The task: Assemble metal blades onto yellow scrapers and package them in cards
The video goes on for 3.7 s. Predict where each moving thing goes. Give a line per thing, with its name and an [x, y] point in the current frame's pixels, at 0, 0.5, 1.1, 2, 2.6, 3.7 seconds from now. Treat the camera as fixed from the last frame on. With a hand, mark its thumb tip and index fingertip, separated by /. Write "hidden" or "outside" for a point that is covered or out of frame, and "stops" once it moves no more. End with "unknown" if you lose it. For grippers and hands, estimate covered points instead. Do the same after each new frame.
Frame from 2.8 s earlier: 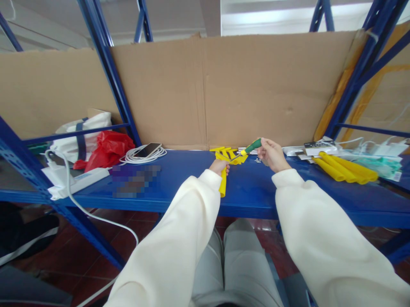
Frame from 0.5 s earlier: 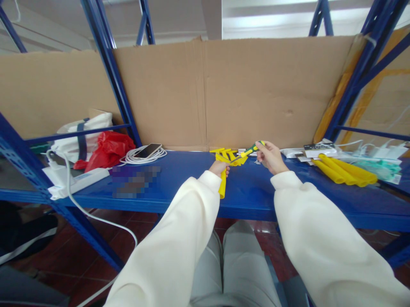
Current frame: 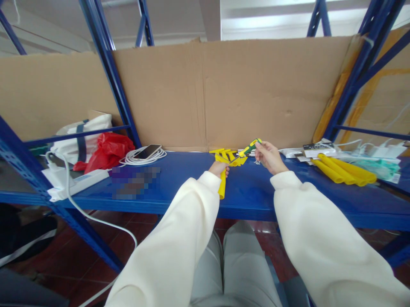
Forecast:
green and yellow screwdriver: [247, 151] [247, 152] [249, 151] [235, 169] stops
left hand: [234, 161]/[231, 162] [232, 161]/[231, 162] [231, 163]/[232, 162] [230, 162]/[230, 160] [230, 169]/[233, 160] [230, 170]/[235, 161]
right hand: [253, 141]/[256, 145] [252, 142]/[258, 146] [256, 137]/[263, 144] [239, 169]/[244, 170] [262, 164]/[257, 161] [257, 165]/[250, 164]

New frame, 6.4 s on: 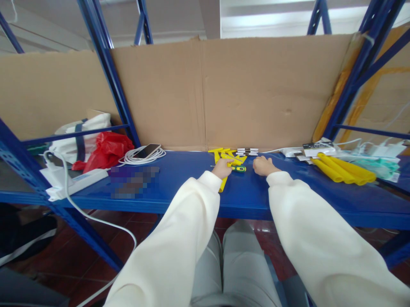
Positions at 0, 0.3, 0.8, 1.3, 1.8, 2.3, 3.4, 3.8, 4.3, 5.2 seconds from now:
yellow plastic scraper: [225, 177] [226, 178] [229, 175] [229, 175] [230, 174] [229, 163] [229, 171] stops
left hand: [231, 169]/[236, 160] [232, 169]/[239, 162] [236, 168]/[242, 160] [236, 166]/[240, 157] [237, 167]/[243, 155] [231, 158]/[236, 145] [240, 163]/[236, 147] [239, 164]/[236, 149] stops
right hand: [255, 167]/[252, 168] [244, 158]/[243, 161] [241, 160]/[242, 161] [241, 156]/[242, 157] [241, 153]/[244, 156] [258, 147]/[254, 152] [259, 164]/[256, 165] [256, 166]/[254, 168] [256, 166]/[252, 167] [238, 155]/[244, 155]

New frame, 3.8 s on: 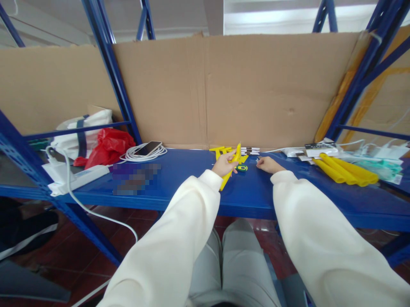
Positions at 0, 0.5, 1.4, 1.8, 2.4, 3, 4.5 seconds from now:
right hand: [257, 166]/[255, 167] [258, 165]/[253, 167] [239, 154]/[245, 154] [238, 152]/[245, 152] [239, 152]/[244, 153] [239, 153]/[245, 154] [240, 150]/[244, 150]

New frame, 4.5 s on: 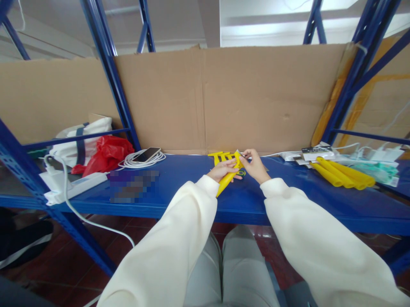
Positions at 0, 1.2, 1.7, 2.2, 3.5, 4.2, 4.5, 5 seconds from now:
green and yellow screwdriver: [241, 173] [241, 173] [237, 166] [247, 154] [247, 150] stops
left hand: [240, 170]/[240, 155] [234, 164]/[231, 154] [233, 163]/[226, 153] stops
right hand: [237, 155]/[242, 155] [242, 159]/[243, 162] [237, 169]/[238, 165] [257, 143]/[257, 149] [261, 140]/[262, 147] stops

